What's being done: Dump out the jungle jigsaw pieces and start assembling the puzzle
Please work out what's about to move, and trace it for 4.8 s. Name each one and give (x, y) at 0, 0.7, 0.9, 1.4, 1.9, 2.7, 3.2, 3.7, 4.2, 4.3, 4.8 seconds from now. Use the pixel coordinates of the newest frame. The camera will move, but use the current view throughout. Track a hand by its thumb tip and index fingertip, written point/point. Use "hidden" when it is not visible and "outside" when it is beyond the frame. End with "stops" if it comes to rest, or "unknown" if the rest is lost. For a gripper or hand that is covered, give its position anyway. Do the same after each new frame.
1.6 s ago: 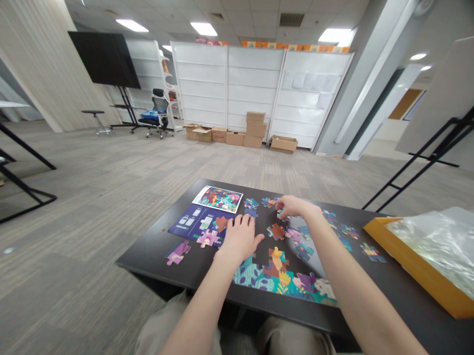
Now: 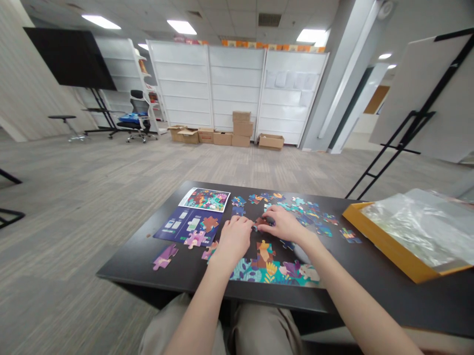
brown jigsaw piece with teal corner: (261, 224) (261, 224) (262, 225) (263, 226) (265, 230) (254, 246) (249, 248) stops
left hand: (249, 229)/(252, 227) (235, 222)/(240, 219) (236, 223)/(239, 220) (233, 223)/(236, 222) (235, 224)/(237, 223) (246, 237)/(251, 231) (244, 242)/(246, 242) (241, 245)/(244, 243) (235, 241)/(238, 238) (235, 245)/(239, 239) (242, 257)/(245, 243)
right hand: (259, 227)/(263, 221) (258, 233)/(254, 219) (259, 233)/(257, 224) (259, 231)/(260, 223) (266, 235)/(265, 225) (251, 239)/(255, 233) (248, 240)/(250, 235) (249, 241)/(252, 237) (249, 254)/(250, 247) (249, 256)/(250, 247) (248, 260)/(247, 244)

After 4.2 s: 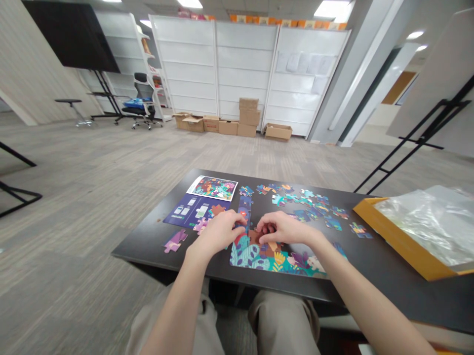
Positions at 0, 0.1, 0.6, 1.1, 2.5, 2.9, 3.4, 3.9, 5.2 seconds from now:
brown jigsaw piece with teal corner: (255, 237) (255, 237) (255, 236) (255, 236) (258, 244) (266, 238) stops
left hand: (243, 230)/(246, 227) (244, 234)/(247, 228) (251, 245)/(253, 232) (249, 243)/(253, 230) (254, 239)/(257, 236) (262, 240)/(262, 241) (269, 235)/(268, 239) stops
right hand: (258, 243)/(259, 236) (258, 245)/(258, 236) (257, 249)/(255, 233) (259, 246)/(256, 233) (266, 242)/(268, 241) (282, 205)/(283, 208) (307, 207)/(307, 210) (305, 224)/(308, 224) (341, 213)/(338, 210)

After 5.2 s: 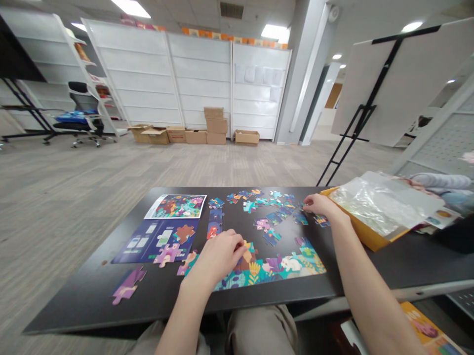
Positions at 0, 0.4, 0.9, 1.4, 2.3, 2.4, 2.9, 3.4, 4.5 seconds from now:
dark blue multicolored jigsaw piece: (307, 209) (305, 207) (299, 199) (305, 201) (306, 207) (305, 206) (281, 209) (261, 220) (229, 225)
left hand: (242, 246)/(242, 250) (219, 238)/(221, 241) (202, 240)/(206, 240) (204, 242)/(207, 241) (206, 242)/(207, 243) (206, 242)/(207, 243) (210, 240)/(210, 243) (214, 240)/(217, 238) (212, 241)/(213, 237)
right hand: (306, 208)/(304, 205) (307, 210)/(303, 207) (303, 199)/(303, 199) (312, 199)/(306, 198) (313, 205)/(307, 203) (312, 204)/(307, 202) (277, 206)/(277, 204) (259, 214)/(260, 211) (233, 218)/(231, 220)

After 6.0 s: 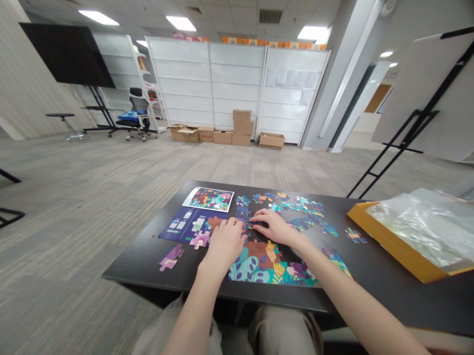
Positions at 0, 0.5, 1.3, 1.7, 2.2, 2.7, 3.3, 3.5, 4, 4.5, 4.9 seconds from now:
brown bear-face jigsaw piece: (214, 223) (214, 223) (214, 223) (214, 223) (214, 223) (214, 223) (214, 223) (216, 223) (235, 224) (256, 233) (254, 234)
left hand: (243, 235)/(242, 229) (250, 235)/(248, 224) (249, 234)/(248, 225) (248, 233)/(245, 221) (249, 234)/(247, 226) (250, 234)/(247, 225) (244, 229)/(243, 220) (218, 225)/(217, 216) (231, 229)/(231, 217) (250, 241)/(255, 228) (239, 235)/(248, 230)
right hand: (253, 226)/(248, 222) (260, 229)/(256, 218) (260, 227)/(255, 222) (259, 227)/(255, 223) (259, 226)/(254, 224) (258, 226)/(253, 226) (259, 227)/(254, 225) (258, 228)/(254, 225) (259, 217)/(256, 218) (258, 229)/(259, 228) (258, 228)/(260, 229)

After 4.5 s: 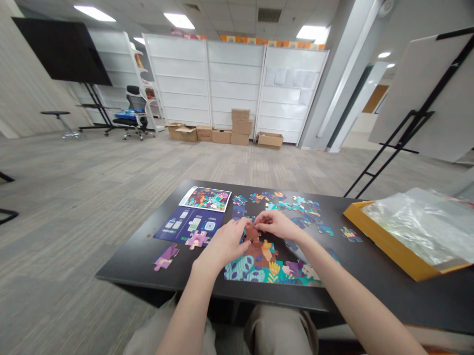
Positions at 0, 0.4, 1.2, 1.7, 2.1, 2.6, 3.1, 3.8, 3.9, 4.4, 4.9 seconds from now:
left hand: (246, 240)/(251, 227) (235, 235)/(244, 229) (239, 235)/(247, 239) (238, 236)/(247, 240) (235, 234)/(245, 232) (246, 234)/(245, 233) (246, 237)/(246, 230) (248, 236)/(246, 231) (248, 236)/(246, 231) (256, 236)/(256, 228) (255, 236)/(254, 228)
right hand: (254, 228)/(255, 227) (255, 227)/(257, 228) (255, 229)/(257, 229) (257, 235)/(255, 233) (257, 236)/(254, 232) (254, 238)/(252, 232) (258, 237)/(255, 232) (258, 233)/(254, 234) (261, 227)/(258, 228) (304, 204)/(303, 208) (295, 209)/(292, 211)

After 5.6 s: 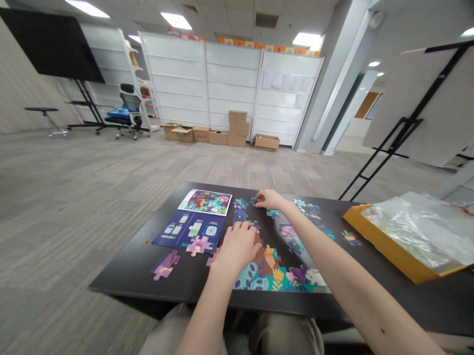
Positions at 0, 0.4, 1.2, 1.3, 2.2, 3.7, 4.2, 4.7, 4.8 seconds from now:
blue and orange jigsaw piece: (256, 200) (266, 209) (268, 230) (268, 231) (272, 237) stops
right hand: (257, 206)/(257, 201) (264, 210)/(264, 210) (267, 226)/(264, 226) (268, 228)/(264, 224) (275, 231)/(267, 231) (273, 227)/(270, 225) unknown

